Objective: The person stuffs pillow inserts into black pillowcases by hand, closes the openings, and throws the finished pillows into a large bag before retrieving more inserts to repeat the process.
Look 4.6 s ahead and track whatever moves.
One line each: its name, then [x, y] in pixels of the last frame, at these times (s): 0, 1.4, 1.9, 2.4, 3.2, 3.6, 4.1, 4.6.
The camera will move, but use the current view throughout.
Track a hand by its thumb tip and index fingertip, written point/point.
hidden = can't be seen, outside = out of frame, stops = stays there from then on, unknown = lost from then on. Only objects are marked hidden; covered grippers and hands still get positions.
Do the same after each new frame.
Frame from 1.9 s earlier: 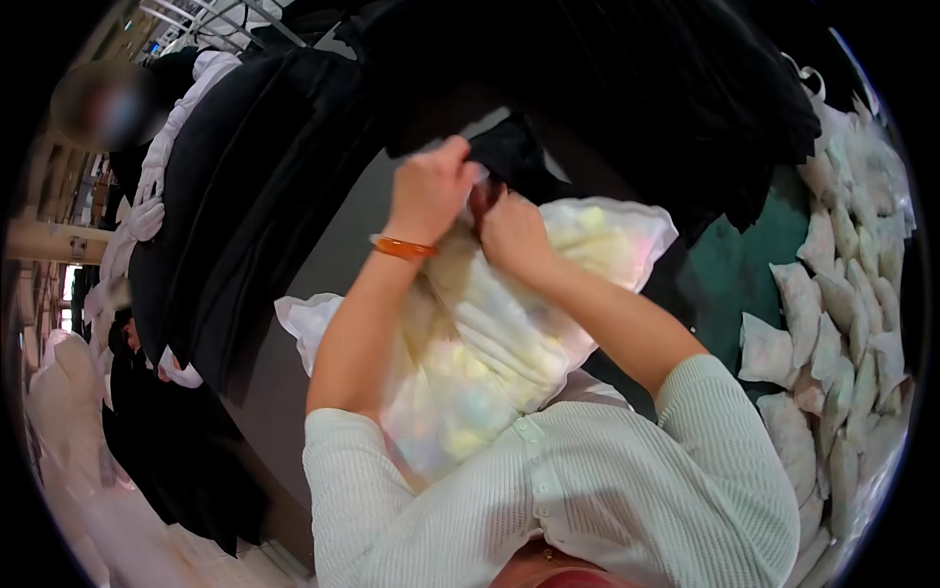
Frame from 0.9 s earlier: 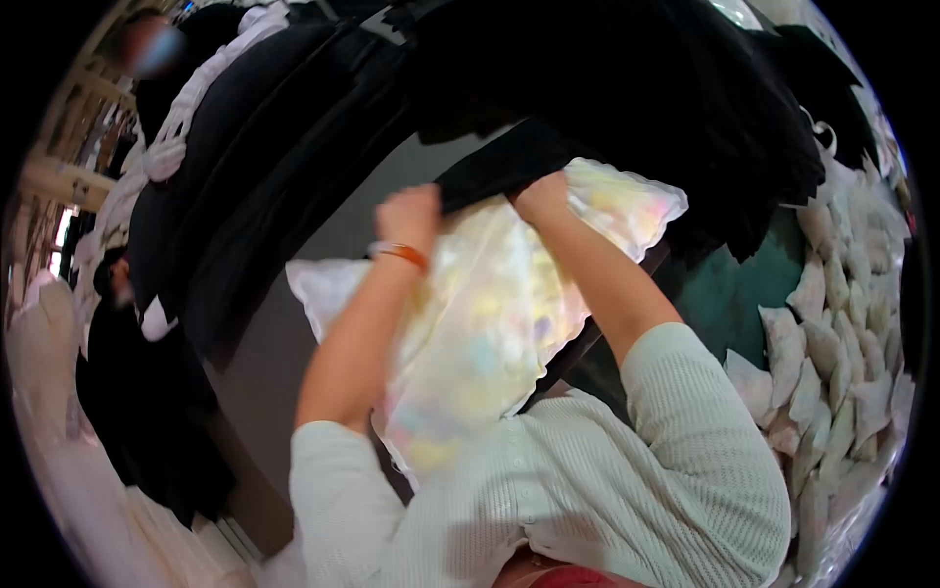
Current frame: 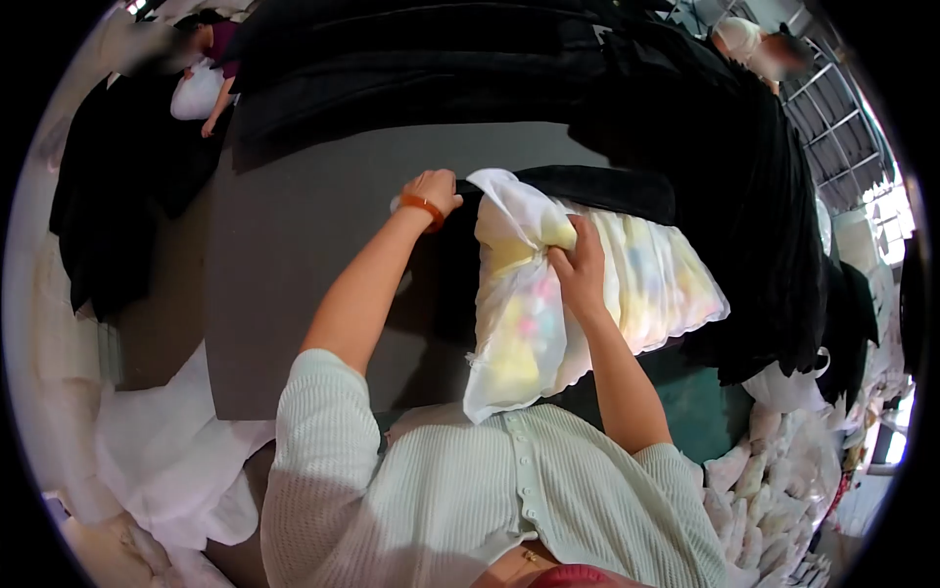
white pillow insert with pastel filling: [566, 294] [508, 325] [602, 299] [657, 239] [573, 247] [575, 263] [584, 284] [532, 294]
black zippered pillowcase: [551, 191] [480, 221] [590, 213] [648, 264] [675, 214] [669, 234] [659, 201] [503, 214]
left hand: [457, 199]/[448, 194] [421, 296]/[404, 294] [543, 269]/[540, 248] [659, 240]/[683, 206] [616, 268]/[621, 260] [630, 274]/[639, 268] [530, 240]/[528, 254] [464, 361]/[446, 340]
right hand: [549, 250]/[560, 220] [436, 286]/[428, 274] [688, 313]/[675, 309] [638, 296]/[627, 286] [650, 290]/[652, 283] [651, 296]/[650, 287] [655, 308]/[658, 297] [471, 368]/[434, 310]

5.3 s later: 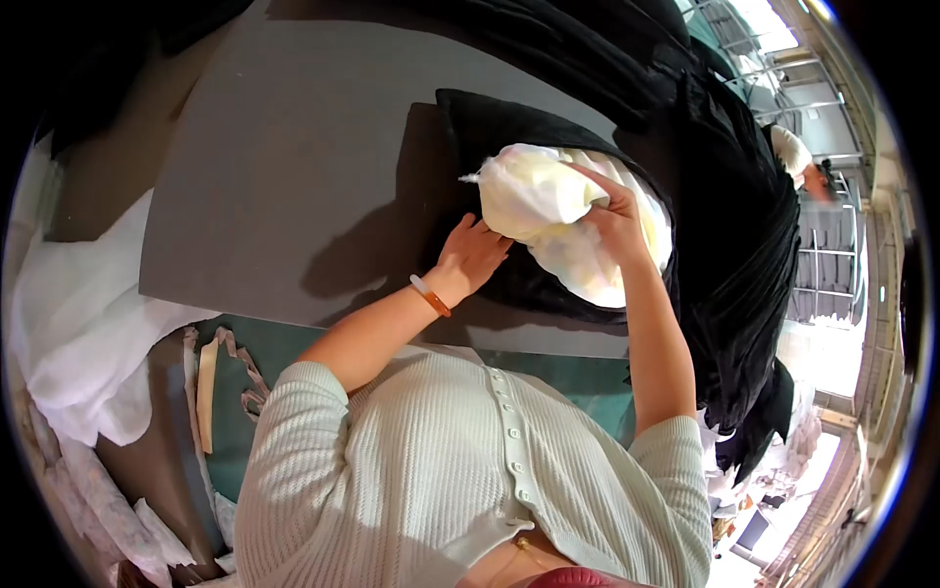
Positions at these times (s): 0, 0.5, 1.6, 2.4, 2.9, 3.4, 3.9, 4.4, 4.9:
white pillow insert with pastel filling: [573, 220] [572, 214] [593, 213] [569, 224] [574, 228] [610, 223] [625, 234] [538, 238] [541, 223]
black zippered pillowcase: [543, 147] [510, 134] [559, 225] [616, 246] [671, 248] [627, 249] [638, 252] [598, 234] [529, 214]
left hand: [499, 253]/[505, 240] [534, 293]/[503, 275] [479, 190]/[443, 177] [564, 256]/[577, 244] [624, 301]/[621, 287] [604, 258]/[601, 242] [617, 271]/[619, 256] [492, 253]/[497, 232] [493, 196]/[488, 188]
right hand: [582, 220]/[564, 169] [542, 258]/[526, 251] [570, 261]/[552, 227] [534, 251]/[516, 234] [584, 273]/[579, 236] [673, 251]/[668, 239] [785, 418]/[795, 416] [516, 212]/[496, 193] [532, 147]/[522, 118]

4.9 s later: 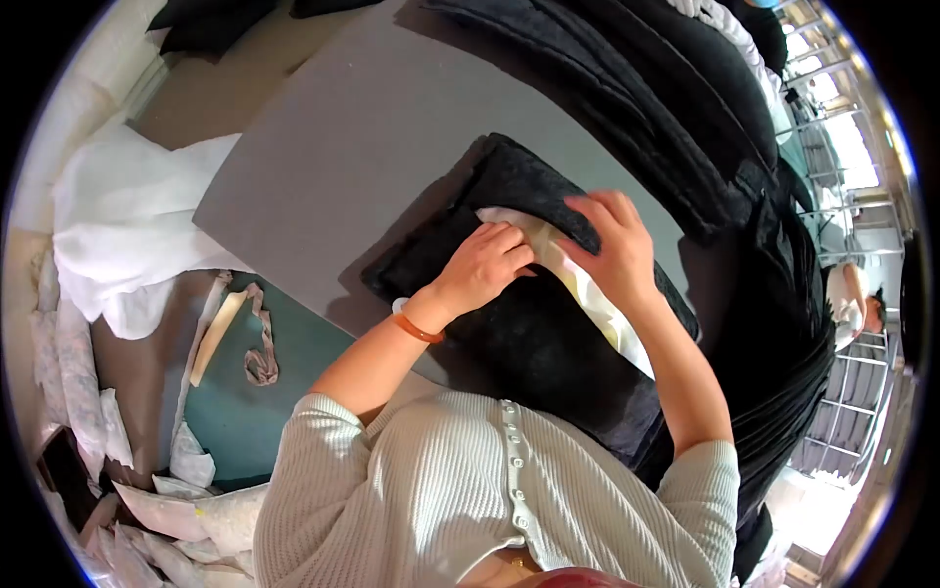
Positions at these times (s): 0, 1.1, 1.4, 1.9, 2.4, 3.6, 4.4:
black zippered pillowcase: [543, 301] [586, 316] [617, 342] [634, 359] [667, 394] [628, 374] [626, 364]
left hand: [528, 270]/[524, 261] [532, 254]/[530, 243] [524, 244]/[525, 237] [570, 271]/[593, 261] [675, 412]/[679, 412] [651, 402]/[657, 399] [645, 392]/[646, 392]
right hand: [577, 235]/[575, 204] [630, 324]/[630, 315] [646, 366]/[665, 348] [641, 413]/[661, 401] [649, 417]/[662, 421] [652, 402]/[643, 400] [652, 395]/[645, 398]

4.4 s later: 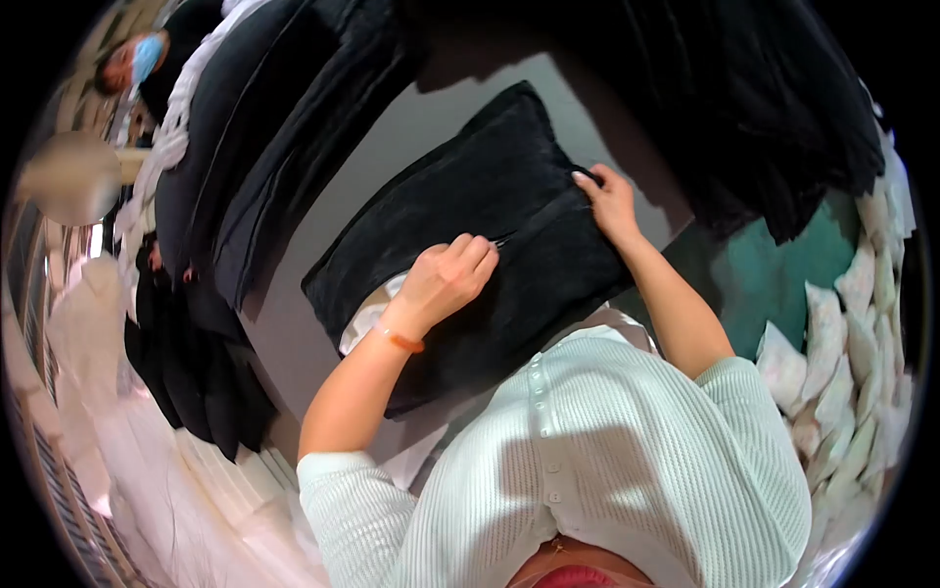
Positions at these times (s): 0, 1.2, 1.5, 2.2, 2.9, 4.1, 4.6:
white pillow insert with pastel filling: [374, 312] [394, 303] [395, 304] [383, 311] [366, 301] [375, 311] [370, 313]
black zippered pillowcase: [470, 257] [424, 275] [425, 270] [411, 285] [419, 283] [430, 288] [419, 292]
left hand: [482, 262]/[479, 264] [496, 269]/[480, 255] [507, 261]/[483, 239] [467, 310]/[452, 289] [434, 283]/[429, 282] [451, 302]/[446, 302] [453, 304]/[446, 304]
right hand: [576, 175]/[586, 179] [468, 221]/[481, 217] [470, 220]/[482, 216] [465, 233]/[459, 220] [466, 261]/[468, 254] [497, 283]/[515, 265] [457, 291]/[470, 296]

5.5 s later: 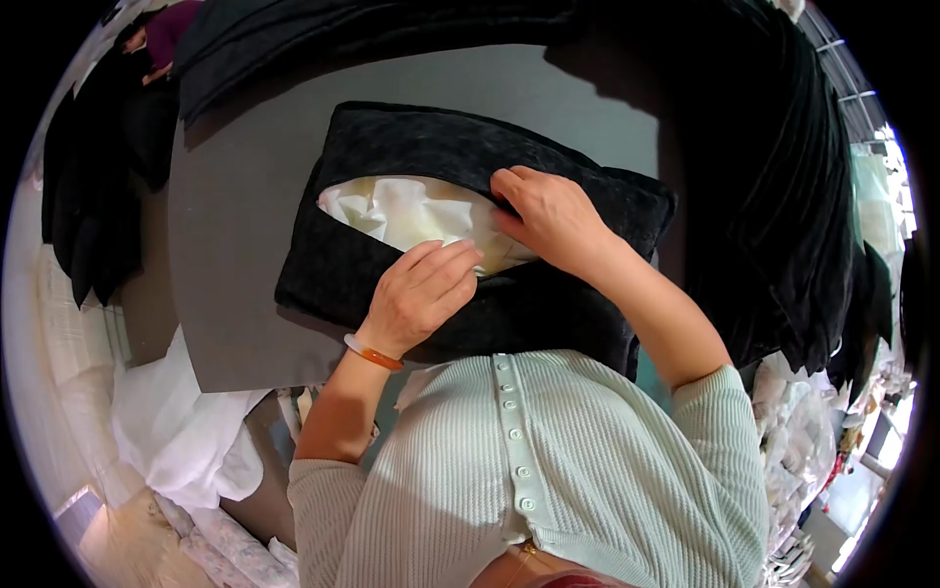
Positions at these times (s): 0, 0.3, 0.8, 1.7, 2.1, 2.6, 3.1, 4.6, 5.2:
white pillow insert with pastel filling: [423, 218] [427, 215] [385, 212] [365, 212] [365, 212] [365, 212] [365, 212] hidden hidden
black zippered pillowcase: [474, 243] [466, 242] [475, 232] [481, 238] [461, 234] [433, 239] [421, 235] [427, 233] [427, 230]
left hand: [459, 284]/[468, 275] [466, 266]/[472, 259] [459, 254]/[462, 247] [448, 246]/[455, 243] [455, 258]/[448, 237] [468, 262]/[465, 249] [407, 232]/[399, 238] [301, 194]/[295, 194] [304, 189]/[308, 196]
right hand: [501, 212]/[509, 199] [510, 197]/[512, 192] [482, 237]/[488, 237] [552, 281]/[568, 282] [464, 246]/[479, 256] [483, 251]/[486, 256] [495, 264]/[501, 253] [493, 269]/[496, 261] [490, 268]/[492, 260]

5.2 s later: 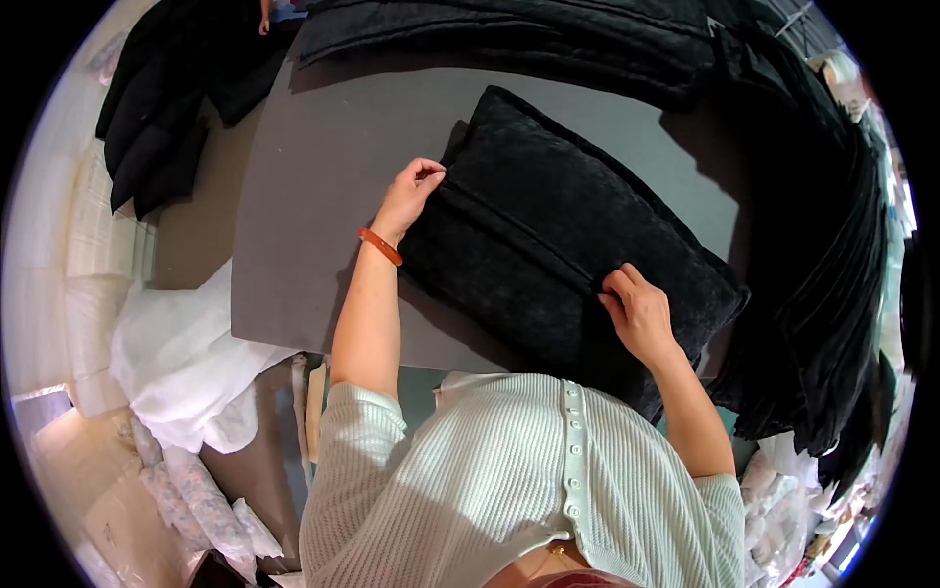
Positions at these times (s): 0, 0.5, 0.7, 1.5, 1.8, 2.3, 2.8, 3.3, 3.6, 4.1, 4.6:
black zippered pillowcase: [558, 247] [539, 236] [532, 233] [484, 221] [473, 225] [472, 220] [479, 232] [516, 249] [552, 267] [600, 282] [635, 255]
left hand: [440, 170]/[440, 177] [439, 181]/[441, 188] [442, 185]/[434, 190] [408, 230]/[402, 228] [406, 241]/[403, 232] [413, 237]/[412, 231] [407, 237]/[404, 230] [421, 236]/[413, 229] [509, 300]/[521, 242] [429, 181]/[429, 173] [371, 199]/[399, 198]
right hand: [605, 296]/[612, 290] [605, 297]/[608, 290] [602, 293]/[605, 286] [441, 230]/[436, 217] [437, 249]/[435, 233] [439, 251]/[434, 230] [437, 256]/[441, 245] [446, 247]/[455, 235] [558, 293]/[572, 247] [732, 295]/[711, 292] [774, 308]/[757, 290]

